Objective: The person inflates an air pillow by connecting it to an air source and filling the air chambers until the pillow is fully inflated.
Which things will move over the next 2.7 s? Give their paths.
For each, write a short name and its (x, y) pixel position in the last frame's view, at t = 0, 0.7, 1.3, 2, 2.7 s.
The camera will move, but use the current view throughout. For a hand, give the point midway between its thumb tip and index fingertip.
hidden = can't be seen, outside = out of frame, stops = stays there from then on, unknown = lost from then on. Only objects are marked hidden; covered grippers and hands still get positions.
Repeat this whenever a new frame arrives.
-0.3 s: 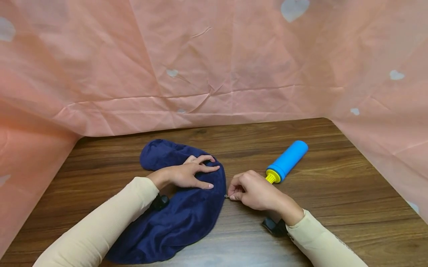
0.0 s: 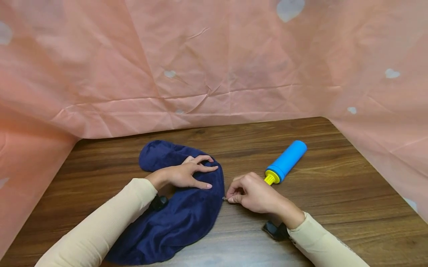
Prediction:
left hand: (219, 176) (219, 176) (219, 176) (220, 176) (217, 189)
right hand: (232, 200) (225, 220) (207, 245) (199, 255) (228, 223)

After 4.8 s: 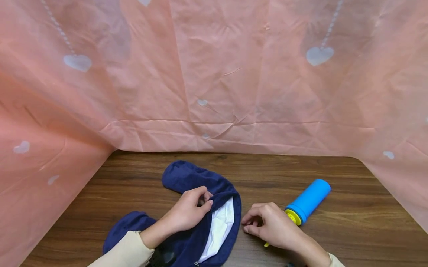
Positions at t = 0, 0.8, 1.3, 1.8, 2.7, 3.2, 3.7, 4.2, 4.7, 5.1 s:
left hand: (215, 204) (217, 210) (231, 228) (216, 213) (216, 211) (216, 211) (217, 214) (222, 210) (222, 214) (219, 223)
right hand: (245, 226) (237, 227) (241, 226) (243, 226) (223, 224) (220, 223) (233, 226) (232, 221) (236, 219) (230, 219)

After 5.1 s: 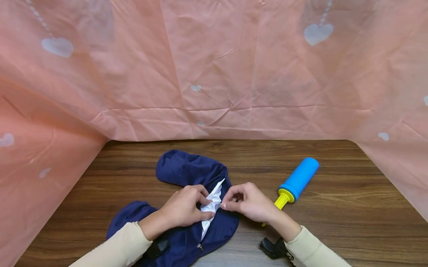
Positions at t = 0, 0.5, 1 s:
navy U-shaped inflatable neck pillow: (208, 220) (206, 216) (201, 209)
left hand: (216, 211) (217, 208) (214, 197)
right hand: (227, 206) (223, 210) (218, 202)

